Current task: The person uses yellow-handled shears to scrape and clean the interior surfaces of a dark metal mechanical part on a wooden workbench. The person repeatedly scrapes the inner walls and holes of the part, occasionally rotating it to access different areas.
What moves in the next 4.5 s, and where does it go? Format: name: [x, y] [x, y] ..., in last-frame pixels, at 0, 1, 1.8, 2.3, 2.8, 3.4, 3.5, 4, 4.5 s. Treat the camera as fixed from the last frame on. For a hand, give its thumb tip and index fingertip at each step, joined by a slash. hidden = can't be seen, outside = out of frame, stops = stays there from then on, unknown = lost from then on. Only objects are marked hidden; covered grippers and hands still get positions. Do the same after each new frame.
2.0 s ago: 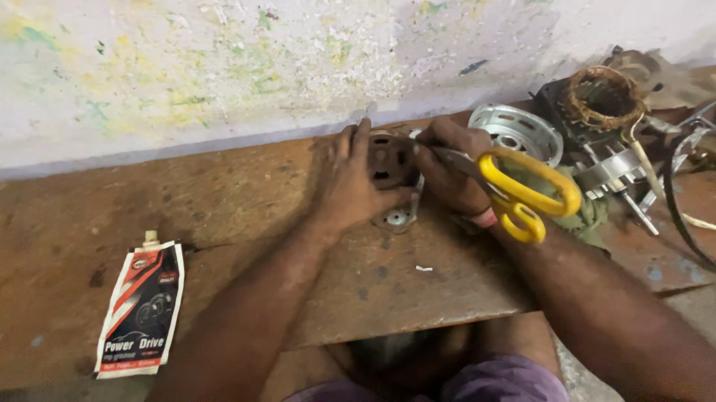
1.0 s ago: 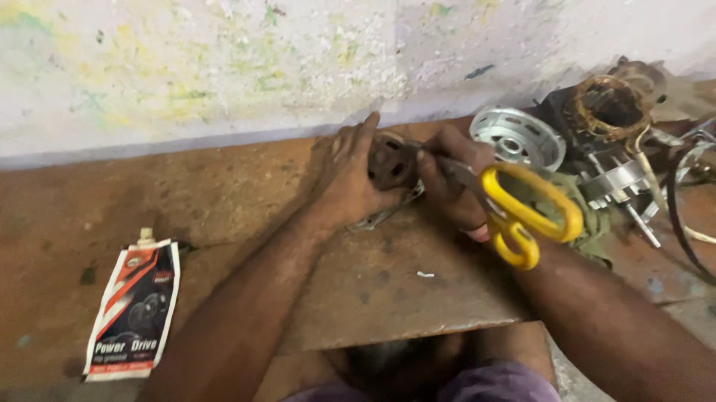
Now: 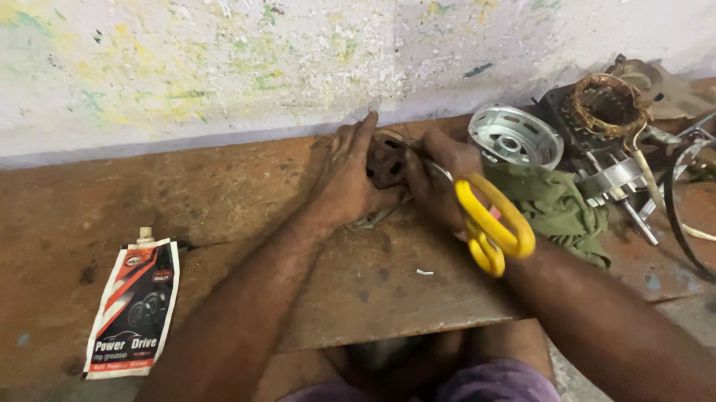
yellow-handled shears: [475, 212] [500, 190] [515, 197] [498, 178] [504, 181] [501, 179] [518, 164] [507, 178] [520, 177]
right hand: [405, 148]/[416, 153] [411, 141]/[422, 144] [426, 146]/[433, 149] [406, 138]/[417, 142] [399, 142]/[409, 146] [404, 149]/[415, 150] [415, 148]/[422, 152] [422, 149]/[430, 151] [418, 152]/[429, 157]

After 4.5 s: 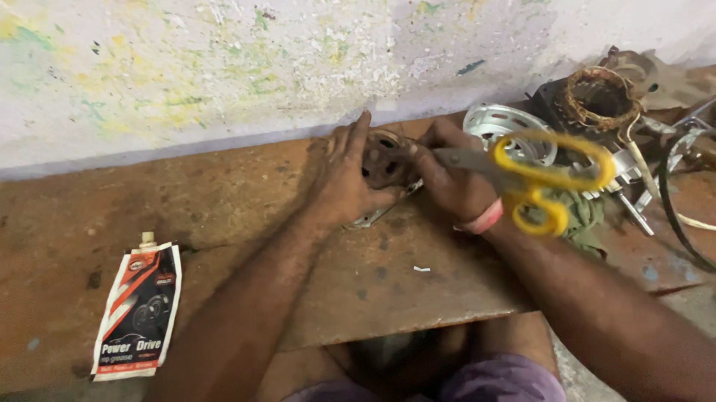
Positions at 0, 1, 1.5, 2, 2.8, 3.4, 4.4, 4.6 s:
yellow-handled shears: [515, 173] [506, 175] [534, 192] [496, 194] [494, 197] [489, 203] [491, 165] [479, 164]
left hand: [400, 198]/[362, 108] [394, 199]/[360, 112] [388, 208]/[375, 114] [410, 199]/[360, 111] [408, 199]/[353, 108] [407, 194]/[354, 110] [410, 195]/[353, 109] [414, 193]/[351, 105]
right hand: [413, 150]/[424, 155] [408, 152]/[419, 152] [431, 142]/[439, 146] [403, 149]/[413, 146] [404, 153]/[406, 142] [401, 149]/[409, 150] [398, 136]/[409, 138] [379, 142]/[388, 140]

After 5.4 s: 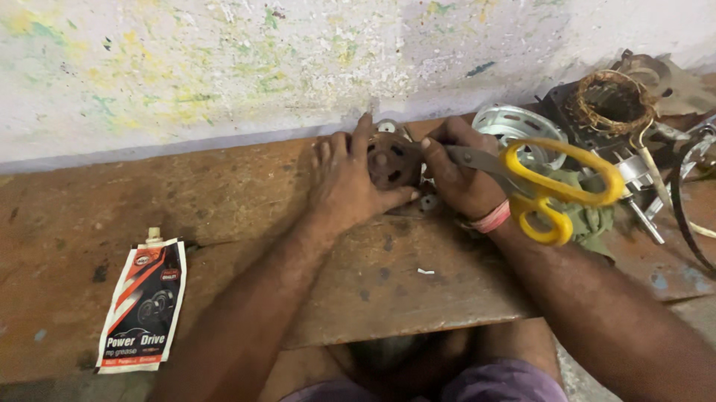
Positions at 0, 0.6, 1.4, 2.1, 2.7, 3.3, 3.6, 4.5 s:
yellow-handled shears: [520, 181] [520, 187] [502, 171] [504, 161] [491, 144] [522, 152] [523, 152] [489, 144]
right hand: [425, 141]/[431, 146] [424, 142]/[433, 147] [409, 139]/[417, 142] [407, 135]/[416, 138] [402, 135]/[410, 141] [417, 129]/[421, 135] [412, 130]/[422, 138] [405, 134]/[411, 138]

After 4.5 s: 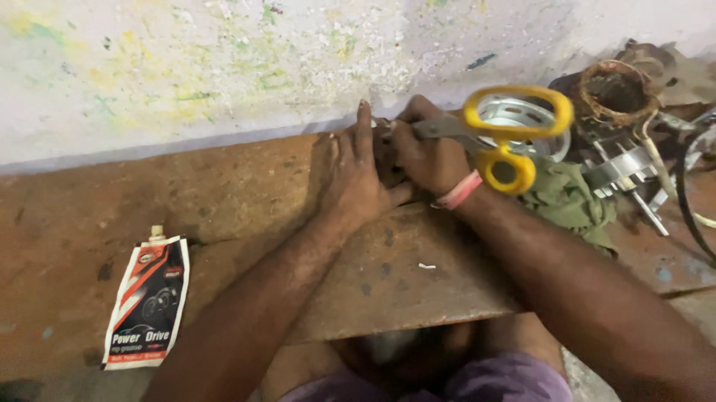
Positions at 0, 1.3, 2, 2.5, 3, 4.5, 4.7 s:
yellow-handled shears: [487, 136] [525, 147] [526, 151] [530, 146] [514, 176] [495, 162] [523, 170]
right hand: [403, 127]/[409, 131] [412, 143]/[419, 149] [412, 143]/[423, 147] [419, 139]/[426, 142] [415, 135]/[425, 137] [400, 136]/[417, 139] [419, 127]/[430, 134]

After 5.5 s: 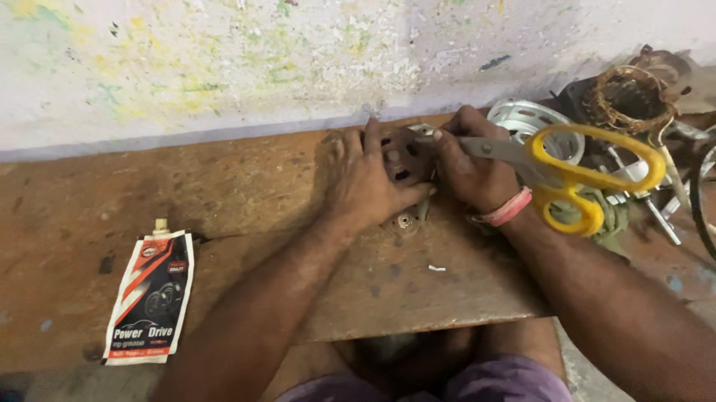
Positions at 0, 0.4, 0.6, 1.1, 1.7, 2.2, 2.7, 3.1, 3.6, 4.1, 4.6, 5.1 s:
yellow-handled shears: [543, 168] [515, 162] [528, 183] [549, 160] [538, 176] [540, 155] [542, 180] [526, 176] [529, 167] [511, 166] [522, 162] [520, 161]
right hand: [436, 133]/[449, 139] [422, 124]/[434, 127] [429, 137]/[441, 143] [443, 131]/[450, 138] [431, 133]/[443, 138] [426, 132]/[439, 142] [432, 132]/[444, 137] [424, 136]/[437, 140] [421, 131]/[434, 135] [406, 138]/[418, 140] [407, 136]/[412, 140] [413, 136]/[423, 138]

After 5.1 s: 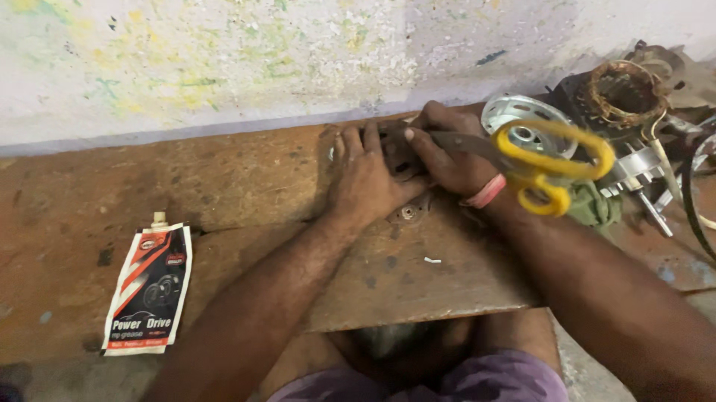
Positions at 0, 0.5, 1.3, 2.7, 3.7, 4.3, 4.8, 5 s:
yellow-handled shears: [515, 160] [529, 160] [520, 176] [518, 167] [529, 149] [546, 139] [518, 149] [544, 154]

